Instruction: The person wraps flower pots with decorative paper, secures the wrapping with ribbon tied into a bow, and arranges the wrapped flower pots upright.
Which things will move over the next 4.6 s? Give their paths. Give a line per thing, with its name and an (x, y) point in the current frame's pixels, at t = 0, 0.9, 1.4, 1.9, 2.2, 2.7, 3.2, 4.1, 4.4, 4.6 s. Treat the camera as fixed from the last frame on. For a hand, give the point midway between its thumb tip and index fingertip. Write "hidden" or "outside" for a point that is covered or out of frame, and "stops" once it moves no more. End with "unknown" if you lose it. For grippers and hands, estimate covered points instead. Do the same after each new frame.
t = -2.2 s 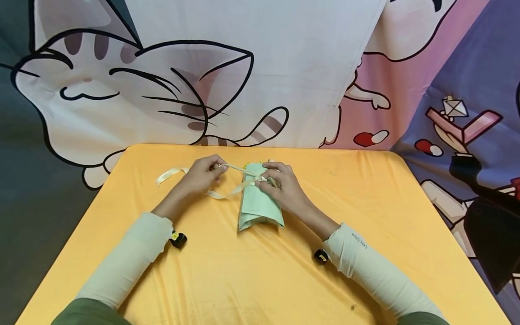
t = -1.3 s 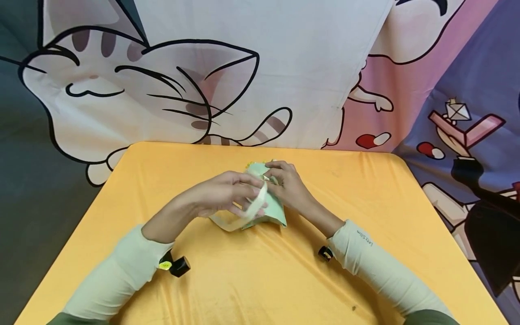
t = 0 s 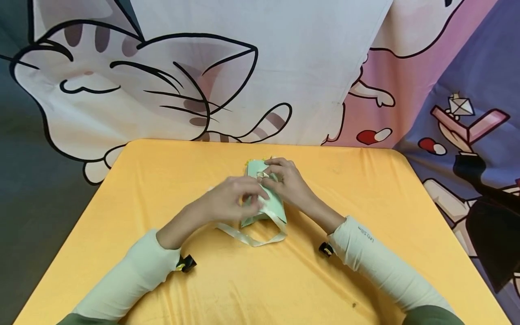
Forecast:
cream satin ribbon: (265, 197) (264, 185) (263, 183) (263, 183) (263, 183) (261, 182) (262, 180) (273, 183) (271, 182) (269, 180)
left hand: (264, 205) (270, 182) (258, 178) (260, 180) (259, 180) (257, 175) (259, 177) stops
right hand: (261, 181) (262, 180) (260, 182) (263, 180) (265, 178) (260, 182) (262, 179) (321, 190) (307, 179) (272, 173)

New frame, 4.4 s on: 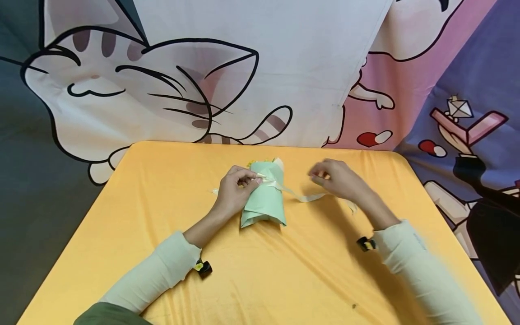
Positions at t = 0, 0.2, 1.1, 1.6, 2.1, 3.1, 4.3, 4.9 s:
cream satin ribbon: (271, 183) (269, 181) (265, 179) (264, 178) (263, 178) (261, 179) (268, 178) (267, 179)
right hand: (307, 180) (272, 174) (265, 172) (268, 170) (265, 183) (262, 175) (268, 161) (276, 175)

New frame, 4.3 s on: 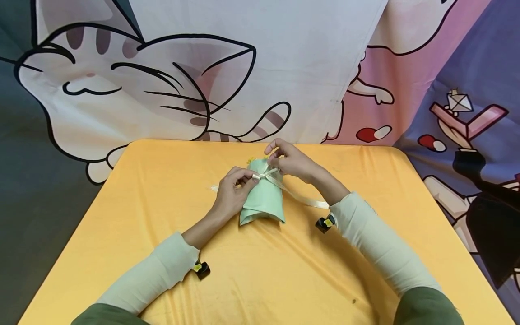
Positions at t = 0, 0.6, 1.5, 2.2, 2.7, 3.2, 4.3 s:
left hand: (258, 179) (257, 178) (253, 175) (249, 175) (244, 178) (244, 179) (259, 184)
right hand: (266, 158) (275, 172) (271, 168) (275, 165) (285, 169) (287, 173) (268, 188)

